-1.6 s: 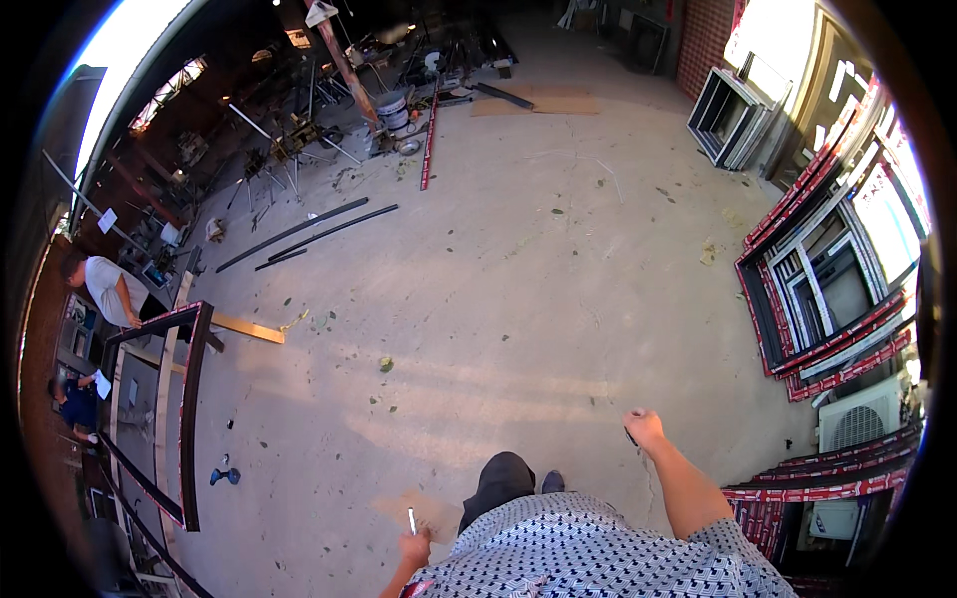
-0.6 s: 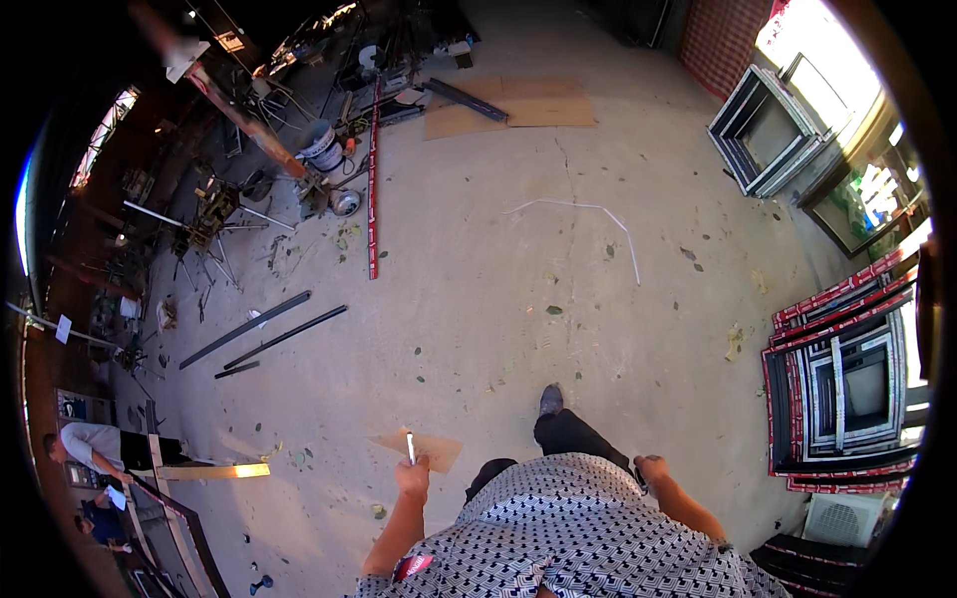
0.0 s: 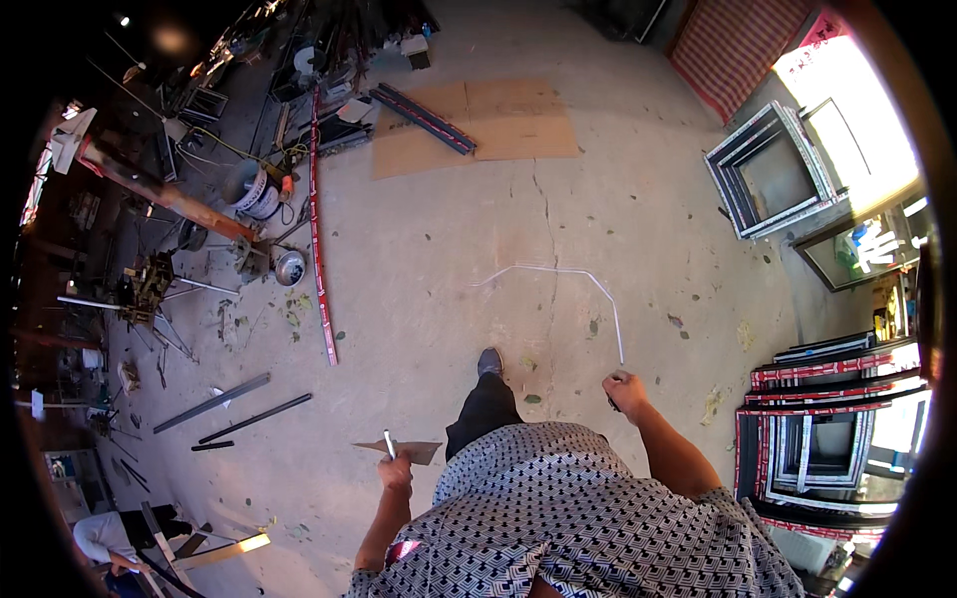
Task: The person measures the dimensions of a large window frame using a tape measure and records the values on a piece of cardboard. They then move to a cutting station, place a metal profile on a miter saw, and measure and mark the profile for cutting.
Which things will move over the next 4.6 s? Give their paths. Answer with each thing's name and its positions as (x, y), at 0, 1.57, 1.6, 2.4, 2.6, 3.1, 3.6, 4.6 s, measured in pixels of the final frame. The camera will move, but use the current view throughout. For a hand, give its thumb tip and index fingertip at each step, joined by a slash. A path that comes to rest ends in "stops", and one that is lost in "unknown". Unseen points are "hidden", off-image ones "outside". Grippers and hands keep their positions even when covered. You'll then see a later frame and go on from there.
torn cardboard piece with handwritten numbers: (405, 450) (403, 48) (402, 44) (404, 60) (380, 57) (322, 45) (348, 52) (351, 70)
white marker pen: (390, 446) (400, 53) (398, 49) (404, 60) (379, 57) (317, 47) (347, 52) (350, 70)
black tape measure with green tape: (615, 398) hidden hidden outside (455, 5) (424, 2) (405, 21) (376, 56)
left hand: (405, 451)/(405, 459) (411, 55)/(413, 58) (408, 49)/(410, 52) (415, 58)/(418, 58) (389, 55)/(391, 55) (327, 44)/(329, 45) (354, 47)/(359, 48) (353, 65)/(356, 68)
right hand: (606, 382)/(605, 385) (571, 74)/(575, 81) (565, 68)/(569, 76) outside/(461, 1) (445, 5)/(448, 7) (416, 3)/(419, 3) (379, 9)/(382, 11) (373, 56)/(376, 58)

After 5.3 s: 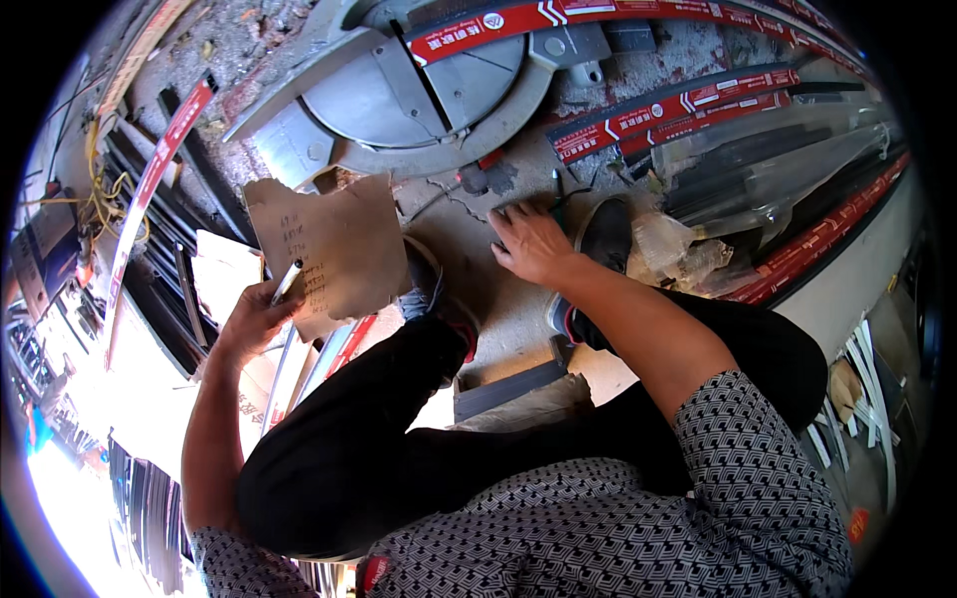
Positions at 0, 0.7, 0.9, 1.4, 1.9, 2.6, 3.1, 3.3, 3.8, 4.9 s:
torn cardboard piece with handwritten numbers: (330, 251) (315, 244) (310, 245) (315, 242) (316, 244) (314, 241) (315, 241) (313, 243) (313, 244) (323, 243)
black tape measure with green tape: (544, 255) (529, 234) stops
long metal profile with red label film: (628, 9) (628, 9) (691, 13) (710, 26) (724, 62) (701, 83) (727, 75) (693, 83) stops
long metal profile with red label film: outside outside outside outside outside outside outside outside outside (795, 24)
left hand: (301, 304)/(304, 298) (308, 286)/(311, 295) stops
right hand: (498, 245)/(498, 218) (587, 88)/(593, 66) (544, 44)/(536, 9) (523, 54)/(502, 26) (542, 98)/(527, 82) (558, 126)/(535, 106) (560, 115)/(567, 81) (624, 27)/(633, 21) outside outside

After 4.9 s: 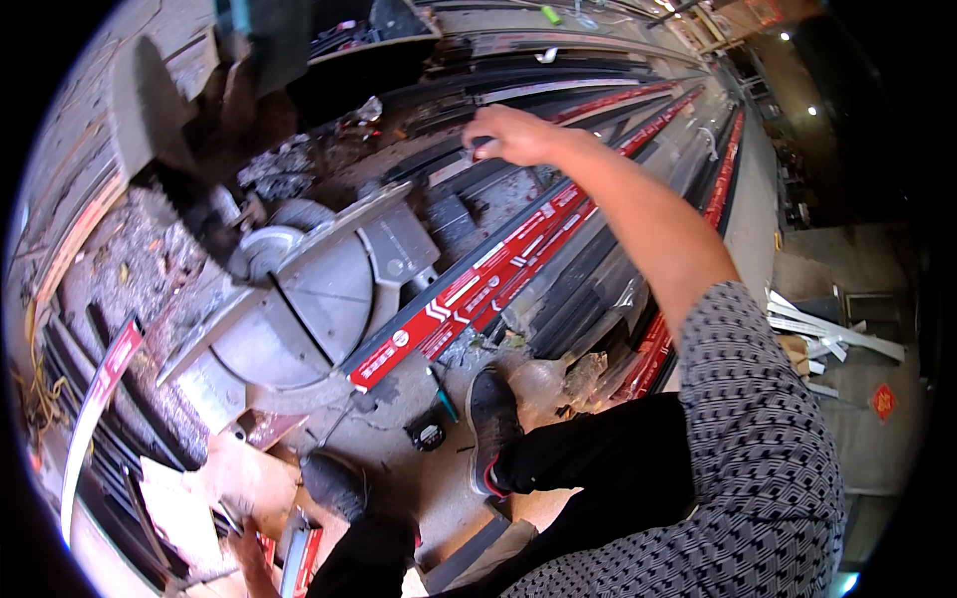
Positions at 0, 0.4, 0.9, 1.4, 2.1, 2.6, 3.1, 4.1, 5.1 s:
torn cardboard piece with handwritten numbers: (251, 478) (230, 481) (220, 496) (217, 503) stops
white marker pen: (232, 519) (225, 517) (225, 518) (226, 511) (273, 470) (326, 470) (352, 442) (355, 423) (355, 423)
black tape measure with green tape: (426, 434) (426, 434) (426, 434) (426, 434) (426, 434) hidden hidden (418, 430) (393, 463)
long metal profile with red label film: (591, 106) (517, 210) (336, 296) (380, 256) (333, 289) (294, 320) (294, 320) (294, 320) (301, 313)
left hand: (245, 516)/(250, 525) (240, 510)/(250, 515) (238, 510)/(248, 514) (233, 504)/(238, 509) (286, 468)/(289, 473) (336, 465)/(337, 470) (322, 459)/(321, 454) (323, 458)/(318, 453) (191, 419)/(204, 427)
right hand: (480, 158)/(468, 145) (410, 305)/(398, 293) (238, 394)/(216, 379) (332, 309)/(301, 280) (281, 340)/(251, 308) (328, 451)/(312, 440) (373, 420)/(377, 418) (425, 436)/(412, 402) (405, 474)/(384, 442)

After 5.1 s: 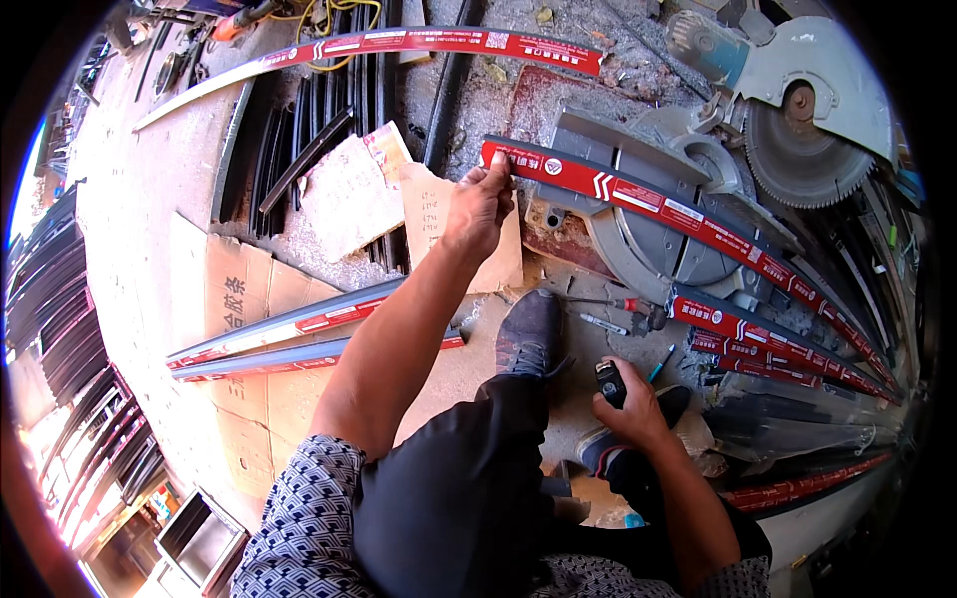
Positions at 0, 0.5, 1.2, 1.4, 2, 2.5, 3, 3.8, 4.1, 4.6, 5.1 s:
black tape measure with green tape: (610, 383) (611, 345) (673, 306) (739, 301) (747, 271) (742, 245) (735, 239) (725, 236) (732, 241) stops
long metal profile with red label film: (703, 227) (659, 201) (659, 201) (659, 201) (659, 201) (619, 177) (618, 178) (647, 207) (644, 208) (653, 209) (613, 191)
left hand: (501, 155)/(501, 172) (458, 189)/(464, 200) (515, 219)/(519, 232) (409, 163)/(421, 169) (361, 151)/(380, 159) (540, 188)/(539, 137) (514, 177)/(517, 146) (390, 170)/(398, 135) (365, 164)/(371, 130) (442, 174)/(448, 136) (469, 174)/(469, 142)
right hand: (598, 398)/(608, 360) (595, 357)/(603, 320) (662, 312)/(665, 284) (735, 301)/(733, 283) (743, 267)/(742, 257) (733, 241)/(732, 231) (727, 238)/(727, 234) (715, 239)/(716, 233) (722, 243)/(724, 236) stops

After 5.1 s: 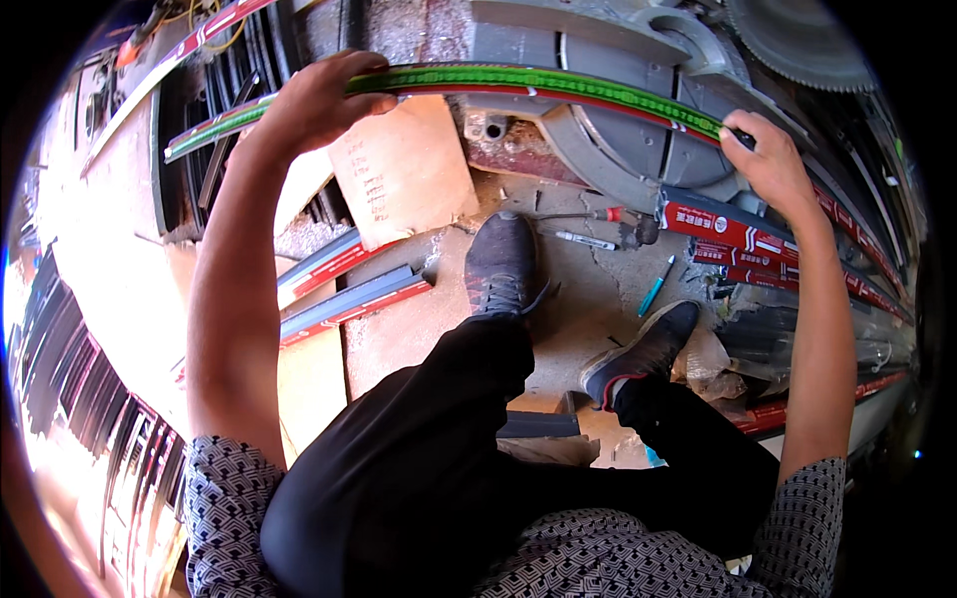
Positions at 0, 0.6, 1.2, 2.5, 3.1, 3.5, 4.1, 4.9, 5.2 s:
black tape measure with green tape: (740, 138) (742, 137) (740, 139) (740, 142) (738, 141) (742, 156) (748, 165) (745, 164) (732, 156)
long metal profile with red label film: (576, 87) (555, 83) (551, 80) (544, 80) (543, 82) (583, 96) (596, 107) (613, 110) (617, 109)
left hand: (389, 102)/(384, 66) (391, 99)/(385, 60) (389, 96)/(385, 59) (392, 97)/(387, 59) (390, 97)/(387, 59) (395, 108)/(394, 71) (406, 116)/(404, 75) (398, 115)/(404, 75) (386, 112)/(390, 71)
right hand: (727, 135)/(730, 130) (728, 134)/(734, 130) (726, 136)/(733, 133) (726, 139)/(731, 133) (725, 138)/(730, 133) (730, 151)/(733, 147) (736, 162)/(741, 156) (733, 161)/(738, 156) (721, 154)/(725, 146)

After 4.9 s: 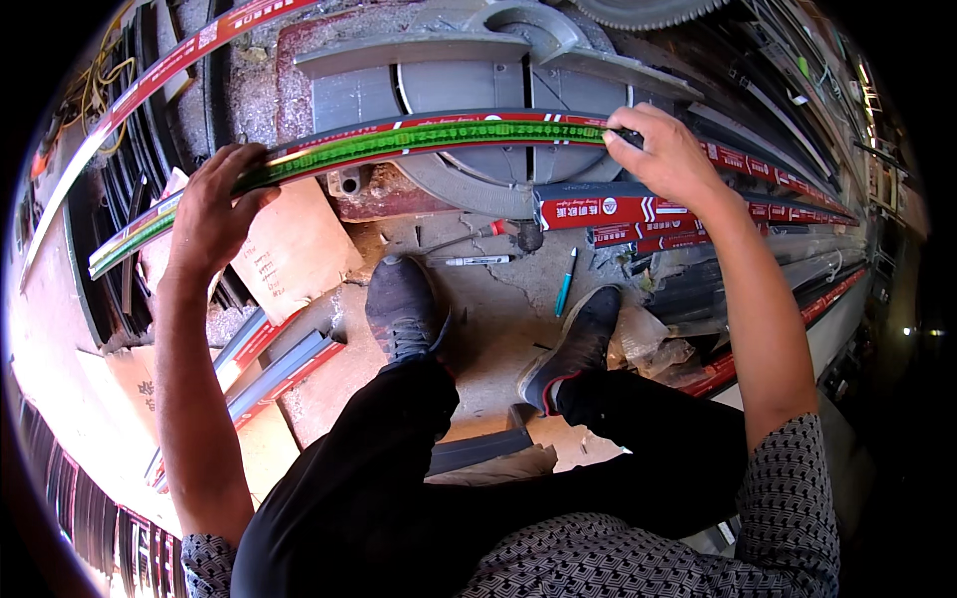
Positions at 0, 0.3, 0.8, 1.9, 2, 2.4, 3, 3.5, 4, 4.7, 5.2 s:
white marker pen: (478, 260) (478, 260) (478, 260) (478, 260) (478, 260) (478, 260) (478, 260) (478, 260) (472, 262) (556, 217) (526, 187)
black tape measure with green tape: (628, 138) (613, 132) (607, 126) (603, 133) (603, 132) (603, 130) (624, 148) (622, 175) stops
long metal profile with red label film: (471, 126) (475, 123) (477, 120) (479, 122) (478, 121) (479, 121) (489, 118) (492, 117) (491, 119) (485, 119) (481, 123)
left hand: (263, 193)/(261, 151) (253, 193)/(248, 149) (338, 180)/(333, 121) (476, 209)/(468, 123) (477, 207)/(469, 121) (473, 204)/(468, 121) (467, 198)/(471, 115) (467, 195)/(470, 113) (466, 194)/(469, 113) (469, 201)/(470, 115) (479, 201)/(468, 118)
right hand: (613, 138)/(619, 131) (599, 135)/(604, 124) (593, 132)/(596, 123) (593, 137)/(595, 125) (593, 136)/(595, 125) (594, 136)/(596, 121) (605, 149)/(625, 102) (548, 277)/(553, 272) (476, 250)/(477, 268) (592, 208)/(580, 218) (518, 183)/(518, 182)

